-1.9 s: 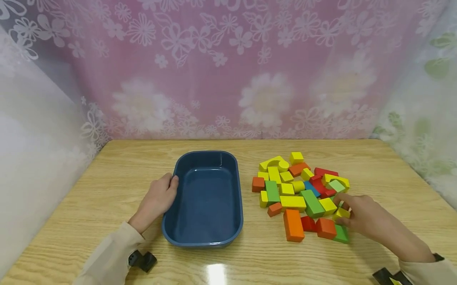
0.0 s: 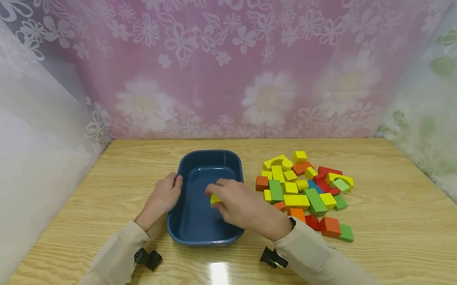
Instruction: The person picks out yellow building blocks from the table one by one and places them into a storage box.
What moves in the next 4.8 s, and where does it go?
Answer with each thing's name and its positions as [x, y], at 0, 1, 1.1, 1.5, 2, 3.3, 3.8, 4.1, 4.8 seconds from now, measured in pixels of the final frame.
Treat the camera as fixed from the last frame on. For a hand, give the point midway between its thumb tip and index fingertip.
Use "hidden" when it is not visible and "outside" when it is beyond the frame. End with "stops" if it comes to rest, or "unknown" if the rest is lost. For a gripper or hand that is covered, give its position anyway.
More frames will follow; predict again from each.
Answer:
small yellow cube: [216, 200] [198, 229] stops
yellow cube: [300, 157] [300, 157] [299, 157] [298, 158] [301, 158] [285, 155] [271, 154] [259, 158] [223, 216]
left hand: [186, 182] [186, 182] [186, 184] [184, 199] stops
right hand: [215, 202] [251, 172] [271, 162] [301, 159] [303, 159] [287, 155] [273, 154] [260, 157] [225, 216]

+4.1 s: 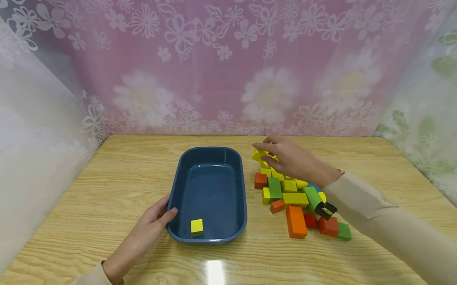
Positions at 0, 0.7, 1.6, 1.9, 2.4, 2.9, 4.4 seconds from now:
yellow cube: [260, 155] [222, 214] [218, 217] stops
yellow arch block: [339, 177] [339, 177] [339, 177] [339, 177] [339, 177] [339, 176] [301, 165]
right hand: [261, 155] [224, 214] [219, 218] [257, 190] [352, 181] [351, 182] [314, 168]

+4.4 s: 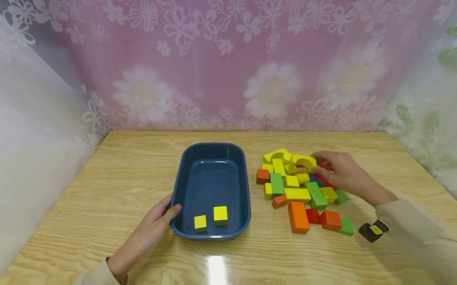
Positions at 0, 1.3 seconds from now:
yellow arch block: [303, 162] [219, 191]
right hand: [316, 165] [234, 191]

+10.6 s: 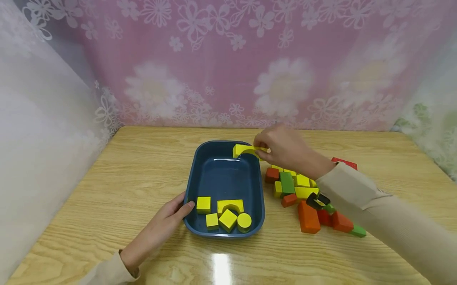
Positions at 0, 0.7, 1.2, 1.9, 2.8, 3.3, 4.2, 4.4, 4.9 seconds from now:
yellow arch block: [248, 150] [224, 191] [222, 200] [226, 198] stops
small yellow rectangular block: hidden [323, 167] [323, 167] hidden [329, 169] [314, 158] hidden hidden [248, 206]
right hand: [261, 153] [238, 190] [231, 198] [264, 153] [331, 170] [315, 161] [243, 193] [242, 195] [245, 181]

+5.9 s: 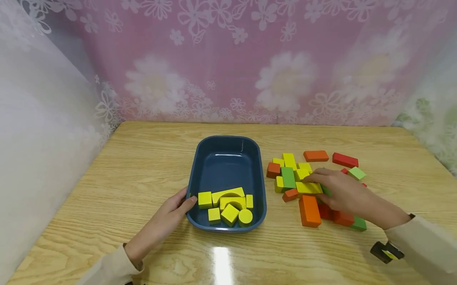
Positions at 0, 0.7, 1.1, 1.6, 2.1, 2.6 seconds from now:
long yellow rectangular block: [309, 188] [275, 160] [237, 163] [239, 173] [244, 182] [245, 181]
right hand: [312, 190] [273, 161] [237, 163] [239, 174] [240, 172] [288, 153]

